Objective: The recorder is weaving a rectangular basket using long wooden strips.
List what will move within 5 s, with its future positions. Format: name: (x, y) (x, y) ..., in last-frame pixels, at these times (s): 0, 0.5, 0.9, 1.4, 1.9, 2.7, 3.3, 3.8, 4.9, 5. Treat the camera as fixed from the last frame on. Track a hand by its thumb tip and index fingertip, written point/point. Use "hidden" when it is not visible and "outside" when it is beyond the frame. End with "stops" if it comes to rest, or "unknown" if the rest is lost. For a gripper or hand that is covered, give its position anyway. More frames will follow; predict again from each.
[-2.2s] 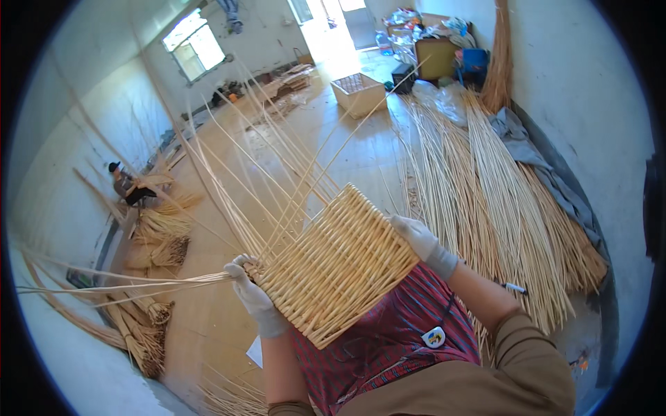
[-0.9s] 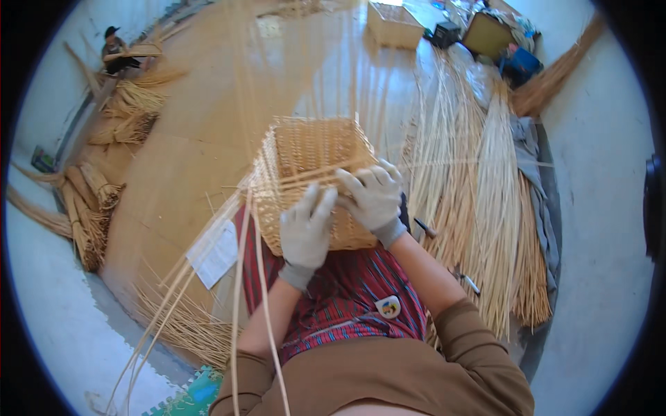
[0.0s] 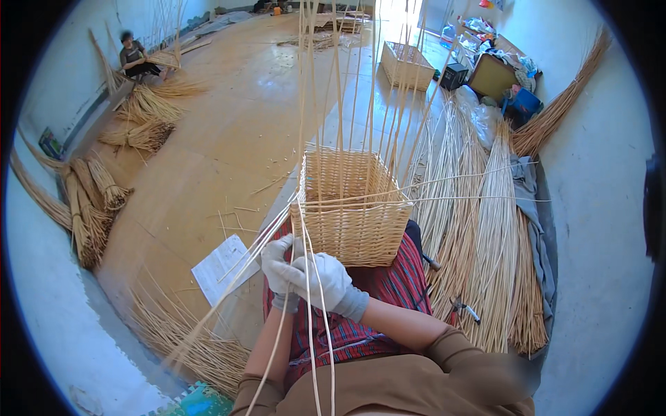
left hand: (292, 239)/(289, 233) (300, 221)/(297, 203) (301, 209)/(295, 200) (329, 234)/(319, 212) (334, 237)/(334, 201) (378, 207)/(370, 193) (377, 203)/(375, 200) (300, 234)/(285, 225) (307, 241)/(296, 229) (312, 241)/(297, 226)
right hand: (290, 284)/(283, 267) (367, 217)/(365, 217) (311, 156)/(310, 136) (398, 211)/(390, 204) (359, 171)/(368, 128) (400, 205)/(408, 200) (410, 193)/(387, 192) (324, 302)/(313, 309) (363, 209)/(357, 206) (364, 208)/(356, 206)

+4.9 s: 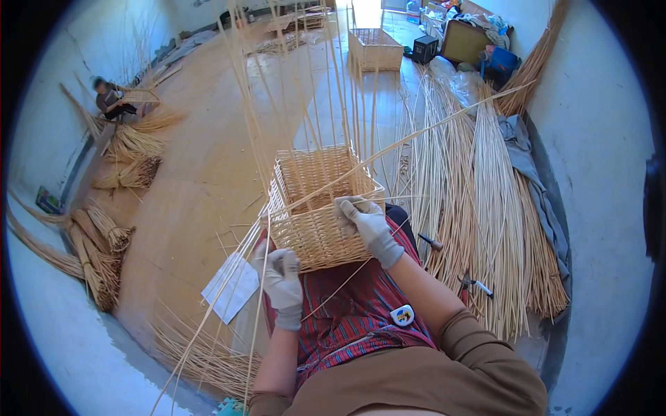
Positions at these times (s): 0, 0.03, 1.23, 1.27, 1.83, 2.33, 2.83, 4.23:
left hand: (290, 249)/(277, 239) (296, 248)/(278, 236) (323, 221)/(322, 195) (325, 219)/(323, 194) (334, 202)/(329, 207) (333, 198)/(326, 205) (347, 218)/(331, 187) (283, 229)/(274, 227)
right hand: (341, 206)/(335, 204) (342, 205)/(335, 204) (373, 204)/(376, 200) (370, 202)/(374, 198) (359, 213)/(358, 202) (362, 250)/(354, 251) (332, 307)/(335, 311) (275, 278)/(262, 266)

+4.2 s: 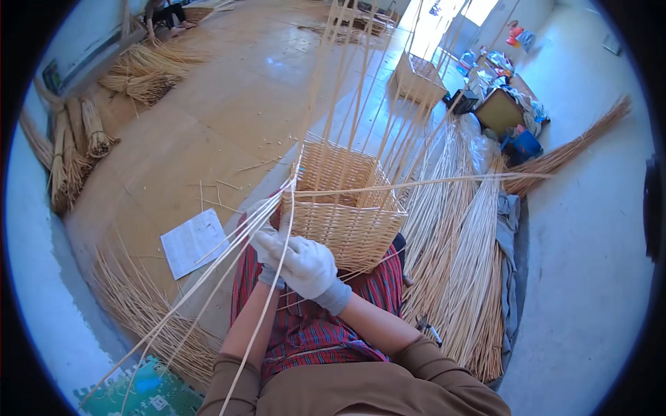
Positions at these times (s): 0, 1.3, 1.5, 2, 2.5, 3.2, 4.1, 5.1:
left hand: (288, 210)/(278, 204) (290, 208)/(274, 194) (328, 231)/(330, 205) (374, 216)/(380, 205) (374, 215)/(382, 207) (311, 237)/(315, 216) (307, 236)/(312, 199) (349, 230)/(364, 201)
right hand: (268, 259)/(262, 241) (379, 211)/(377, 201) (360, 159)/(361, 146) (398, 216)/(403, 218) (374, 230)/(380, 220) (362, 205)/(364, 200) (331, 146)/(344, 119) (392, 175)/(399, 155)

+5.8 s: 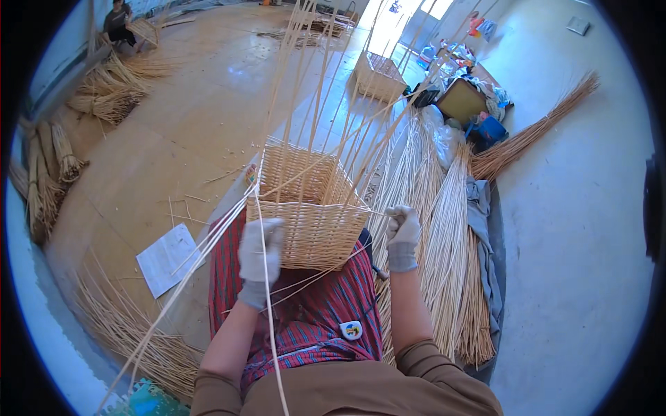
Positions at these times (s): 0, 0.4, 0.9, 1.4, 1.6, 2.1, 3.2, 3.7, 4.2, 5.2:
left hand: (278, 231)/(275, 216) (241, 219)/(235, 220) (250, 214)/(242, 206) (253, 209)/(253, 186) (254, 203)/(252, 197) (252, 200)/(244, 194) (273, 231)/(263, 190) (272, 227)/(274, 193) (316, 229)/(325, 197) (266, 200)/(254, 190)
right hand: (408, 209)/(398, 212) (337, 257)/(333, 250) (262, 278)/(254, 261) (318, 209)/(316, 206) (289, 156)/(302, 133) (348, 219)/(341, 215) (316, 213)/(312, 208) (341, 203)/(349, 188) (379, 215)/(385, 197) (311, 201)/(309, 194)

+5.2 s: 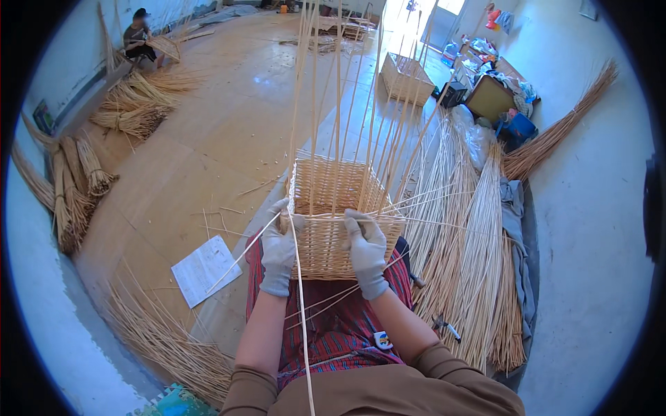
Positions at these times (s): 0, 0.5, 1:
left hand: (303, 215)/(290, 205) (292, 218)/(276, 213) (338, 239)/(341, 208)
right hand: (349, 215)/(346, 208) (364, 239)/(361, 229) (393, 202)/(397, 182)

